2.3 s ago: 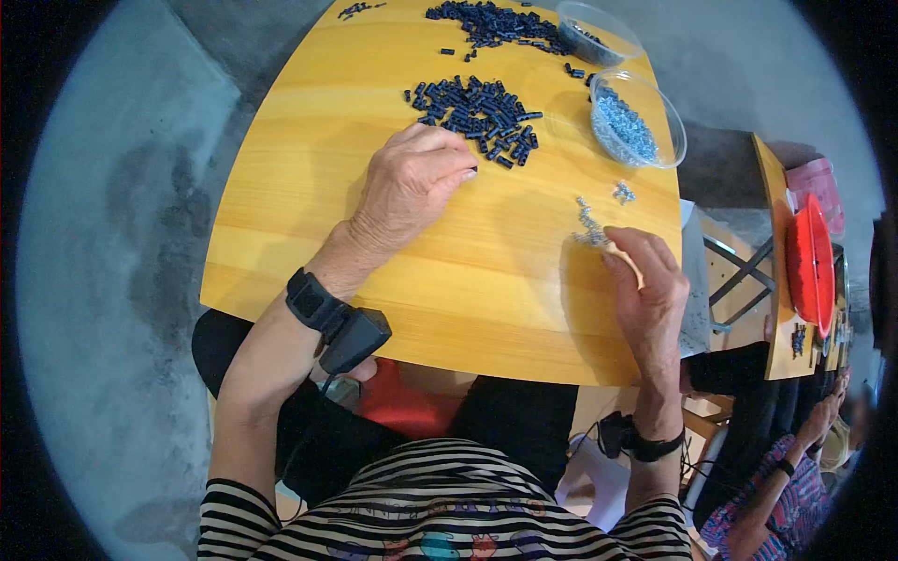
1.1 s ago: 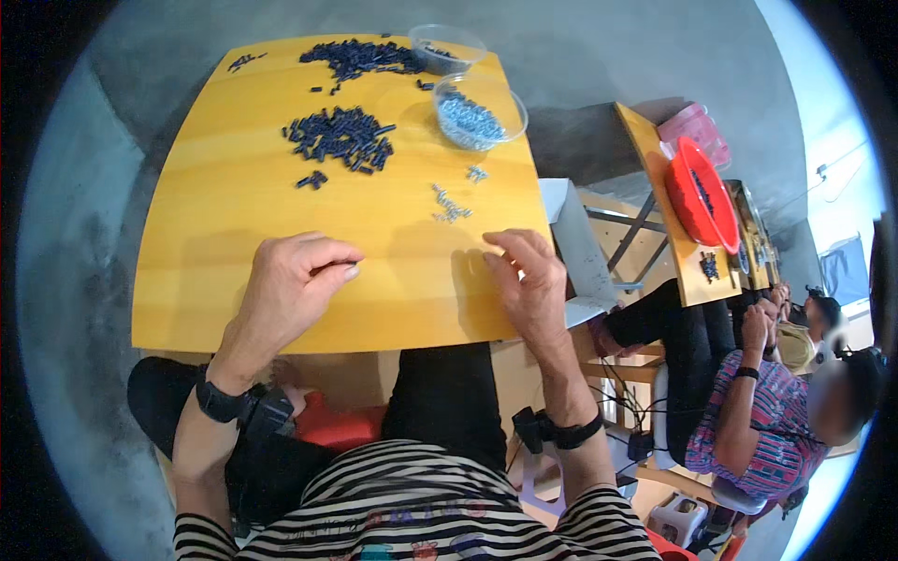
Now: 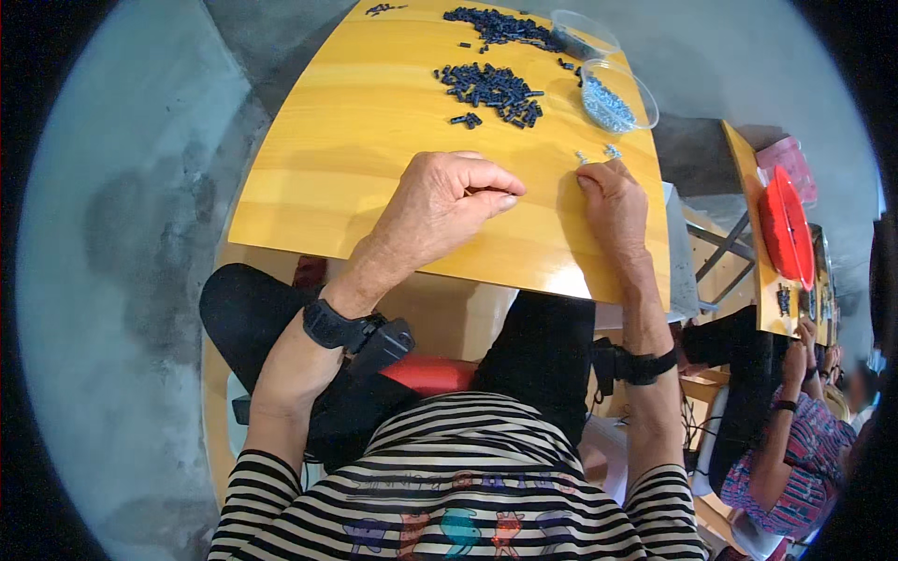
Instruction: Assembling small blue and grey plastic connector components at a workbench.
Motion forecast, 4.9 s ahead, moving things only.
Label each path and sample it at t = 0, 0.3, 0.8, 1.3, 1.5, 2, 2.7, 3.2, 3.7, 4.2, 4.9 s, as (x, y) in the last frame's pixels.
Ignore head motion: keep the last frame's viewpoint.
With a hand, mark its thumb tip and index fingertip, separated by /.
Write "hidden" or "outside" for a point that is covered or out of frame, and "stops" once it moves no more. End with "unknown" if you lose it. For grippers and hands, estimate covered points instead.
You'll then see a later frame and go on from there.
dark blue cylindrical connector sleeve: (516, 195) (516, 202) (480, 192) (481, 177) (483, 174) (489, 162) (497, 152) (510, 159) (521, 165) (508, 167) (504, 163)
small grey connector insert: hidden hidden hidden hidden hidden (577, 157) (530, 170) (519, 167) (531, 174) (517, 177) (538, 177)
left hand: (508, 200)/(514, 190) (509, 206)/(516, 198) (479, 202)/(481, 193) (480, 181)/(482, 170) (477, 177)/(480, 167) (479, 153)/(492, 148) (479, 145)/(490, 139) (504, 168)/(505, 154) (521, 180)/(518, 159) (512, 180)/(513, 165) (497, 171)/(500, 152)
right hand: (587, 177)/(585, 176) (588, 183)/(589, 179) (566, 177)/(567, 173) (585, 180)/(584, 181) (582, 180)/(582, 177) (581, 168)/(582, 165) (535, 171)/(528, 169) (524, 170)/(513, 161) (531, 179)/(529, 166) (524, 184)/(526, 173) (547, 178)/(533, 157)

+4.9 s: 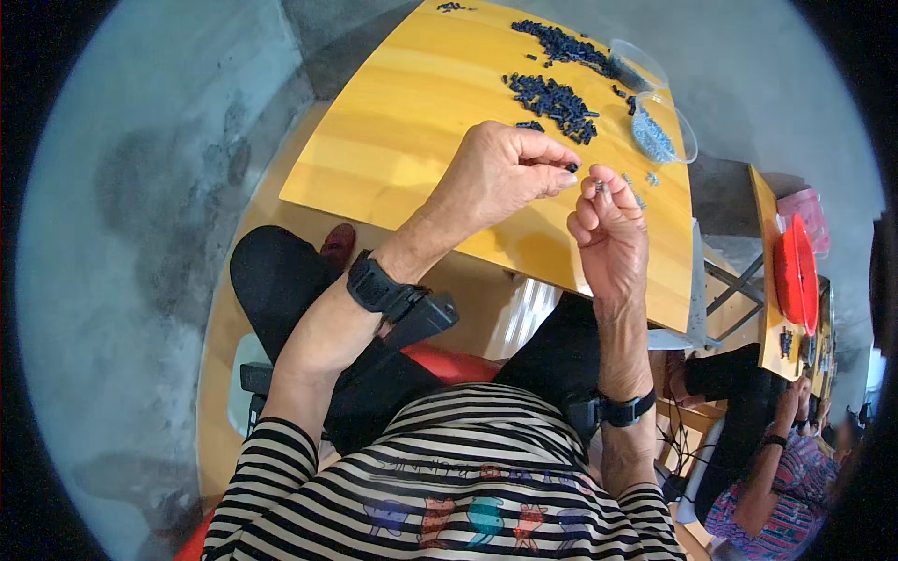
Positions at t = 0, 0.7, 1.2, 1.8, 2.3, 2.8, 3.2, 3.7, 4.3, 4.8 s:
dark blue cylindrical connector sleeve: (572, 168) (563, 159) (540, 143) (509, 160) (525, 157) (535, 160) (544, 156) (552, 159) (541, 180) (547, 187)
small grey connector insert: (599, 187) (680, 229) (725, 258) hidden hidden hidden hidden (572, 154) (552, 169) (553, 184)
left hand: (566, 175)/(570, 158) (560, 170)/(560, 166) (535, 154)/(538, 150) (505, 168)/(505, 161) (523, 164)/(522, 159) (531, 166)/(532, 161) (540, 164)/(540, 157) (546, 171)/(543, 160) (528, 187)/(539, 183) (531, 189)/(541, 189)
right hand: (608, 189)/(597, 168) (662, 256)/(655, 248) (721, 258)/(719, 243) (569, 165)/(566, 160) (576, 168)/(575, 155) (578, 166)/(579, 156) (575, 161)/(574, 167) (580, 150)/(572, 144) (557, 163)/(551, 157) (555, 178)/(552, 173)

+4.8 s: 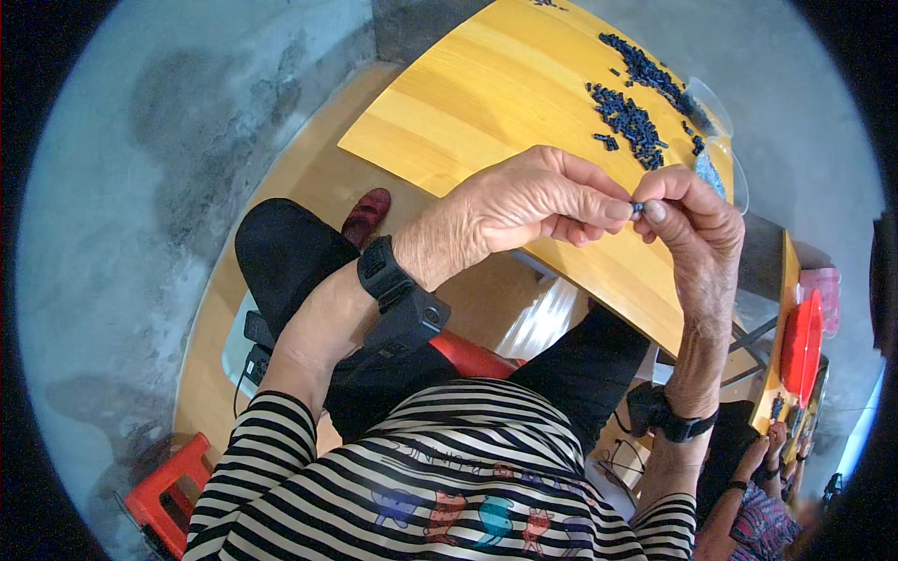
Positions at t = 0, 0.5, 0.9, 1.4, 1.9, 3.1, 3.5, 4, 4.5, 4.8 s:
dark blue cylindrical connector sleeve: (633, 209) (632, 210) (627, 166) (659, 180) (651, 156) (657, 188) (657, 189) (656, 169) (655, 156) (656, 159)
small grey connector insert: (640, 208) (656, 202) (668, 192) hidden hidden (664, 187) (662, 188) hidden hidden hidden
left hand: (621, 207)/(624, 209) (624, 211)/(627, 212) (625, 179)/(622, 172) (646, 180)/(656, 164) (642, 164)/(647, 156) (652, 195)/(648, 194) (653, 193)/(649, 195) (650, 171)/(649, 177) (649, 161)/(649, 161) (651, 159)/(652, 162)
right hand: (644, 203)/(641, 197) (659, 197)/(651, 194) (679, 189)/(657, 189) (668, 193)/(649, 195) (655, 184)/(638, 171) (676, 189)/(668, 180) (667, 188)/(669, 184) (667, 173)/(667, 161) (668, 174)/(670, 146) (662, 175)/(667, 154)

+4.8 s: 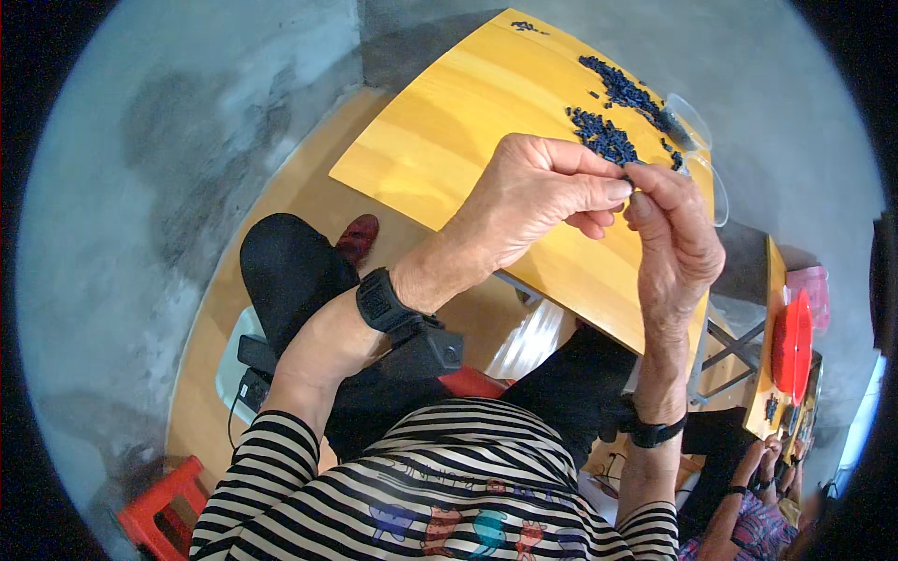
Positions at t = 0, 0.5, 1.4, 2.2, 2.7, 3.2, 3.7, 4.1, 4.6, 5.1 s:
dark blue cylindrical connector sleeve: (627, 182) hidden hidden (630, 184) (600, 159) (569, 170) (569, 170) (577, 191) (590, 190) (569, 190)
small grey connector insert: hidden hidden hidden (633, 184) (602, 158) (571, 170) (572, 170) (579, 192) (592, 190) (571, 190)
dark blue connector piece: hidden hidden hidden hidden hidden hidden hidden (630, 201) (625, 191) (621, 182)
left hand: (622, 183)/(624, 185) (613, 197)/(618, 197) (627, 210)/(629, 210) (629, 201)/(628, 192) (600, 177)/(597, 167) (569, 181)/(570, 174) (572, 179)/(571, 176) (579, 200)/(577, 196) (591, 200)/(589, 193) (571, 198)/(570, 194)
right hand: (634, 197)/(638, 176) (620, 209)/(627, 191) (639, 226)/(649, 205) (688, 261)/(693, 252) (689, 241)/(690, 235) (654, 216)/(656, 206) (630, 185)/(630, 182) (635, 199)/(628, 195) (622, 197)/(623, 188) (626, 185)/(629, 172)

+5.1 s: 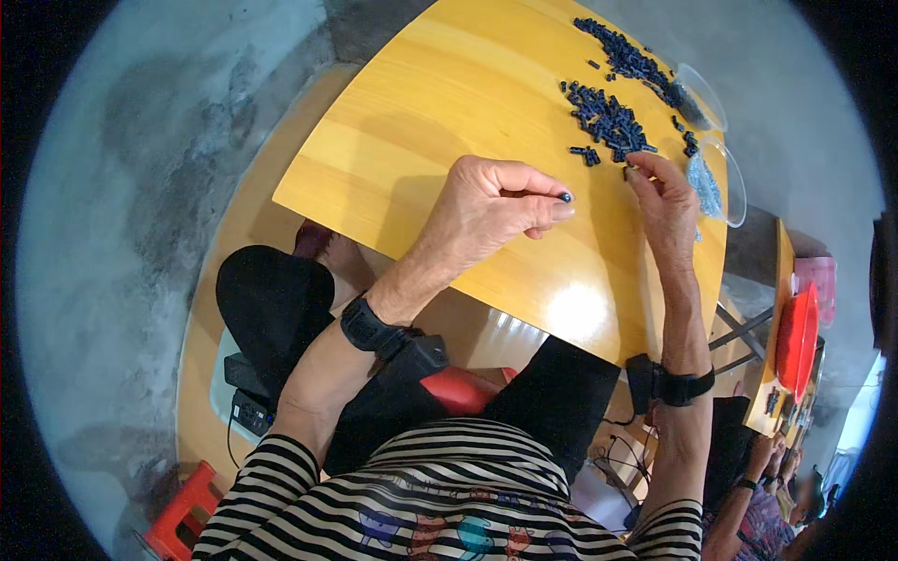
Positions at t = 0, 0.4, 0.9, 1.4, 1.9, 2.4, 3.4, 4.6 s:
left hand: (566, 210)/(565, 201) (562, 209)/(562, 203) (563, 213)/(564, 206) (557, 218)/(562, 206) (556, 218)/(559, 208) (554, 225)/(557, 212) (560, 231)/(564, 214) (562, 221)/(567, 209)
right hand: (632, 175)/(636, 160) (611, 158)/(607, 149) (605, 159)/(603, 150) (685, 174)/(688, 165) (651, 192)/(649, 177) (664, 186)/(661, 172) (645, 163)/(639, 150) (655, 130)/(645, 129)

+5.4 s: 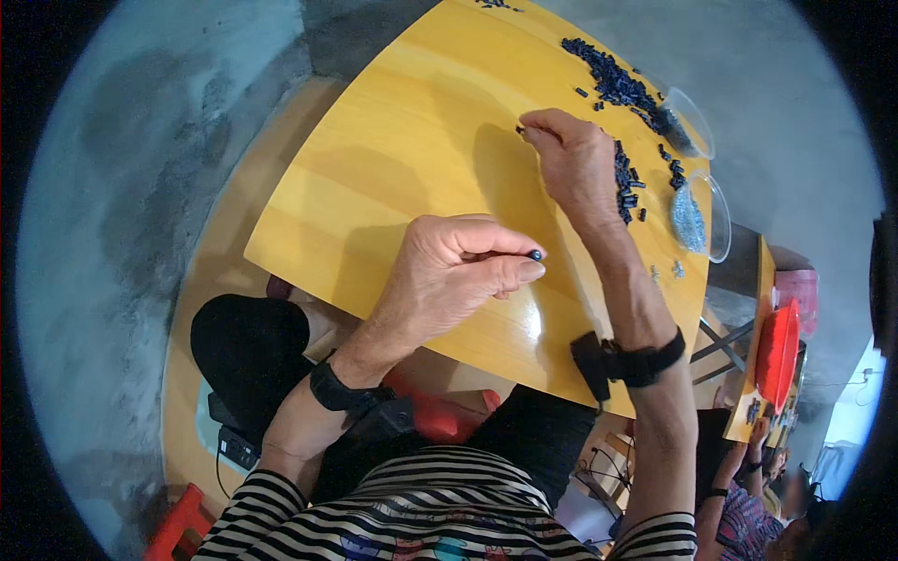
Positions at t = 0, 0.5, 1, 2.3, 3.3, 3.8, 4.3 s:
dark blue cylindrical connector sleeve: (536, 255) (526, 247) (526, 250) (551, 262) (589, 371) (586, 384) (582, 371)
small grey connector insert: (537, 255) (529, 247) (528, 250) (554, 262) (593, 372) (592, 384) hidden
dark blue stemmed connector pin: (521, 130) (506, 91) stops
dark blue connector piece: hidden hidden hidden (633, 222) (630, 369) (614, 367) (601, 365)
left hand: (531, 267)/(536, 256) (522, 260)/(527, 247) (522, 264)/(528, 250) (549, 276)/(551, 264) (574, 393)/(586, 362) (575, 410)/(585, 374) (575, 398)/(575, 369)
right hand: (533, 130)/(532, 122) (612, 174)/(615, 167) (612, 174)/(614, 165) (643, 223)/(627, 210) (652, 376)/(635, 333) (624, 372)/(625, 335) (611, 367)/(604, 350)

